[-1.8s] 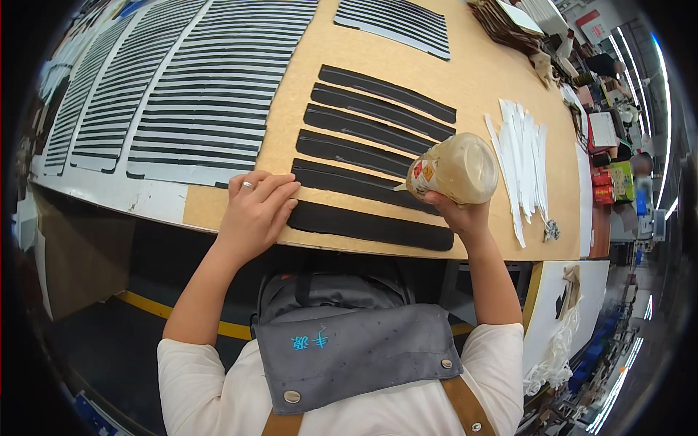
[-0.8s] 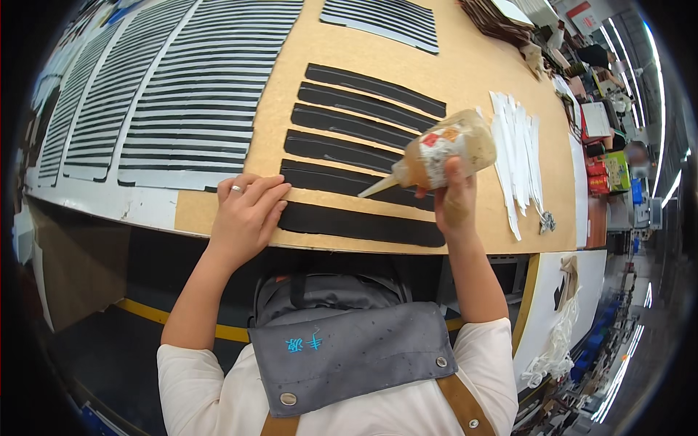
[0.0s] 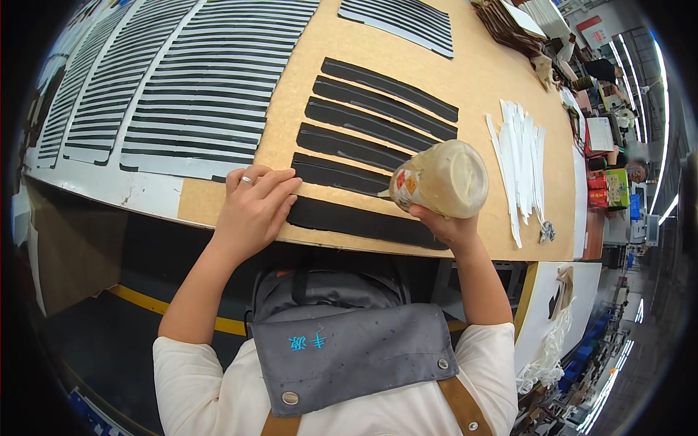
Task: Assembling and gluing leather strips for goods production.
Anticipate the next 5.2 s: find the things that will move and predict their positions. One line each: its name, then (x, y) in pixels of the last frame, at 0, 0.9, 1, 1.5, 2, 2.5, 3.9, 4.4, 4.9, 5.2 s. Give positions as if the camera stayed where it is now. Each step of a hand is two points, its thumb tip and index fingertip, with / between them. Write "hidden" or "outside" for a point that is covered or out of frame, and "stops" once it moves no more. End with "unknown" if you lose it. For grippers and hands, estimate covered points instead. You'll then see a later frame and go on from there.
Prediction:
plastic glue bottle with nozzle: (438, 181) (415, 156) (389, 156) (366, 178) (441, 205) (494, 225) (446, 228) (489, 232) (536, 238) (537, 240)
left hand: (288, 199)/(295, 181) (282, 210)/(285, 201) (282, 224)/(283, 215) (291, 236)/(294, 222) (290, 223)/(287, 221) (287, 214)/(280, 219) (289, 215)/(284, 218) (281, 209)/(276, 213) (323, 173)/(321, 172) (400, 192)/(401, 185)
right hand: (399, 213)/(439, 156) (416, 173)/(409, 137) (369, 186)/(383, 137) (332, 226)/(365, 149) (401, 239)/(439, 177) (459, 246)/(493, 205) (404, 264)/(444, 191) (496, 248)/(486, 207) (530, 237)/(543, 234) (503, 185)/(514, 179)

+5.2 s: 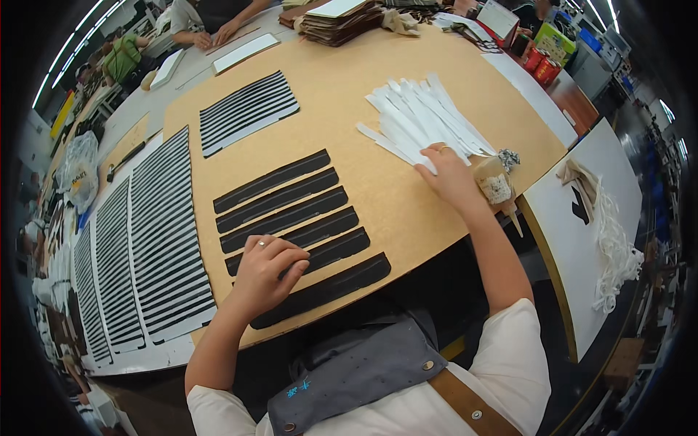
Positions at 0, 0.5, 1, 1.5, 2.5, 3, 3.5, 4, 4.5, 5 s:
white backing strip: hidden (399, 177) (404, 180) (426, 185) (309, 299) stops
left hand: (304, 265)/(302, 260) (375, 224)/(376, 206) (387, 196)/(383, 175) (382, 187)/(380, 173) (268, 312)/(265, 303) (266, 315)/(259, 309) (265, 315)/(259, 309) (291, 335)/(283, 320) (314, 341)/(302, 319) (315, 341)/(301, 317)
right hand: (422, 166)/(429, 151) (397, 182)/(403, 175) (398, 181)/(403, 177) (426, 166)/(427, 167) (328, 289)/(337, 280) (325, 290)/(331, 283) (324, 292)/(331, 285) (326, 294)/(336, 284) stops

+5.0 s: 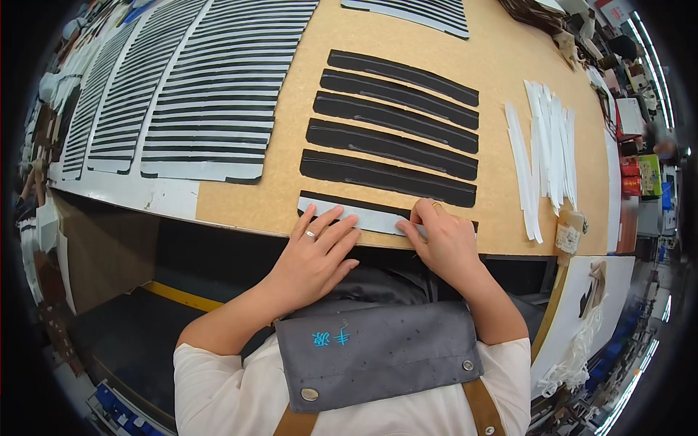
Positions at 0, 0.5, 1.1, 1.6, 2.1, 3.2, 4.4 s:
black leather strip: (384, 209) (384, 209) (384, 209) (384, 209) (377, 208) (392, 112) (398, 29)
white backing strip: (382, 221) (388, 224) (387, 223) (386, 223) (381, 221) hidden (399, 30)
left hand: (351, 264)/(357, 232) (350, 258)/(363, 229) (347, 257)/(360, 229) (336, 253)/(348, 225) (330, 213)/(338, 193) (308, 93)/(318, 82) (335, 14)/(329, 2)
right hand: (401, 225)/(419, 219) (459, 232)/(471, 224) (479, 233)/(486, 232) (416, 261)/(423, 224) (411, 225)/(409, 204) (479, 133)/(477, 123) (460, 44)/(465, 42)

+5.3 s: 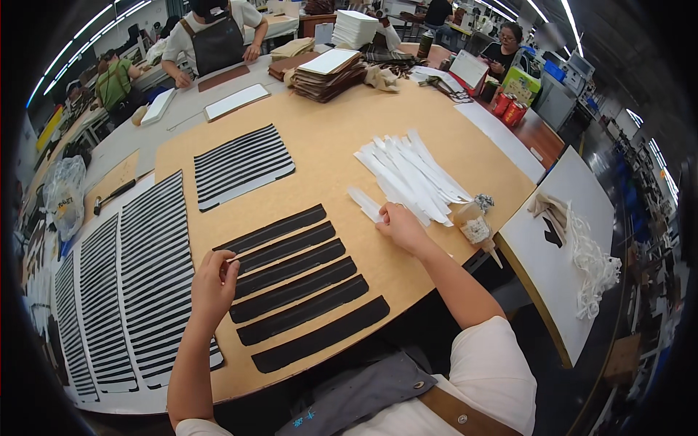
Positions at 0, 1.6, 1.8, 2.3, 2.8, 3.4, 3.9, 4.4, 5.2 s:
white backing strip: (378, 216) (302, 315) (301, 316) (302, 317) (301, 317) (302, 318) stops
left hand: (236, 264)/(231, 258) (254, 332)/(248, 321) (251, 333)/(244, 321) (253, 335)/(244, 323) (254, 341)/(246, 327) (297, 356)/(284, 335) (297, 356)/(285, 333) (296, 355)/(287, 332) (297, 351)/(288, 326)
right hand: (378, 227)/(383, 216) (324, 302)/(330, 297) (320, 304)/(327, 299) (319, 306)/(326, 300) (318, 307)/(326, 302) (319, 306)/(327, 300) (340, 297)/(341, 284) (374, 275)/(374, 269) (390, 235)/(392, 226)

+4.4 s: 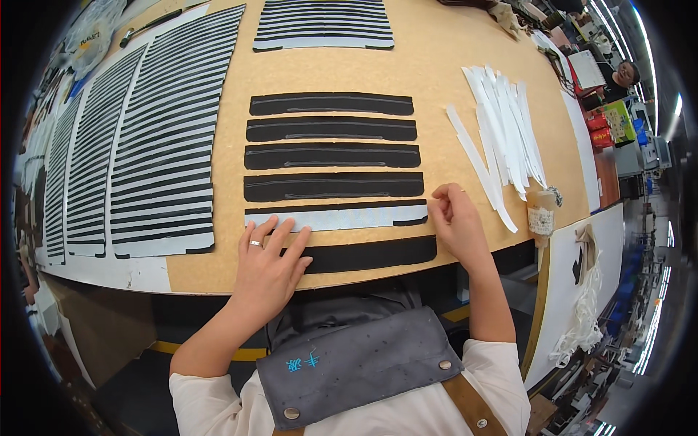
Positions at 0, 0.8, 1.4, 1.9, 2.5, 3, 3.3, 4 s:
white backing strip: hidden (480, 171) (360, 186) (358, 202) (363, 215) (329, 188) stops
left hand: (305, 262)/(306, 231) (309, 258)/(313, 224) (322, 204)/(315, 169) (308, 198)/(311, 195) (309, 208)/(314, 206) (259, 188)/(255, 175) (255, 190)/(250, 174) (253, 196)/(252, 178)
right hand: (432, 207)/(436, 199) (467, 173)/(473, 164) (390, 182)/(389, 180) (421, 184)/(423, 187) (422, 202)/(426, 196) (359, 181)/(368, 180) (353, 183)/(363, 180) (351, 184)/(361, 183)

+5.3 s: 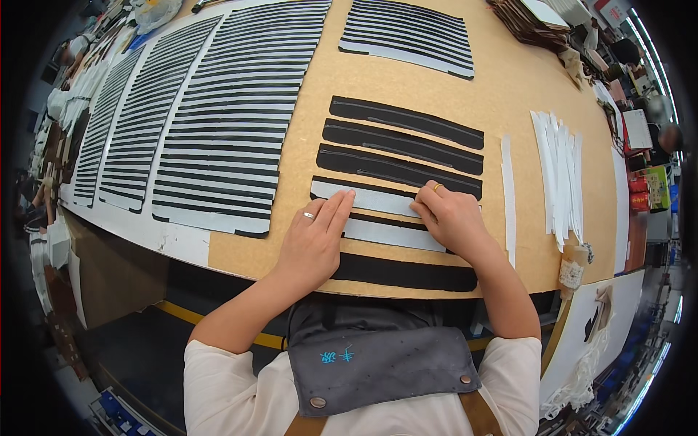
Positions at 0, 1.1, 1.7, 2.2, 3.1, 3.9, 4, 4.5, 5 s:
white backing strip: (390, 203) (388, 203) (398, 205) (397, 204) (407, 204) (402, 202) (403, 201) (399, 203) (408, 205)
left hand: (331, 231)/(349, 195) (344, 232)/(344, 201) (344, 229)/(349, 202) (344, 226)/(351, 203) (382, 233)/(390, 207) (406, 243)/(416, 214) (407, 241)/(416, 212) (413, 243)/(421, 213) (393, 191)/(401, 167)
right hand: (413, 203)/(425, 205) (415, 204)/(424, 204) (458, 211)/(467, 206) (483, 215)/(488, 210) (486, 237)/(489, 216) (473, 244)/(470, 217) (473, 242)/(470, 215) (476, 232)/(473, 210) (514, 193)/(515, 185)

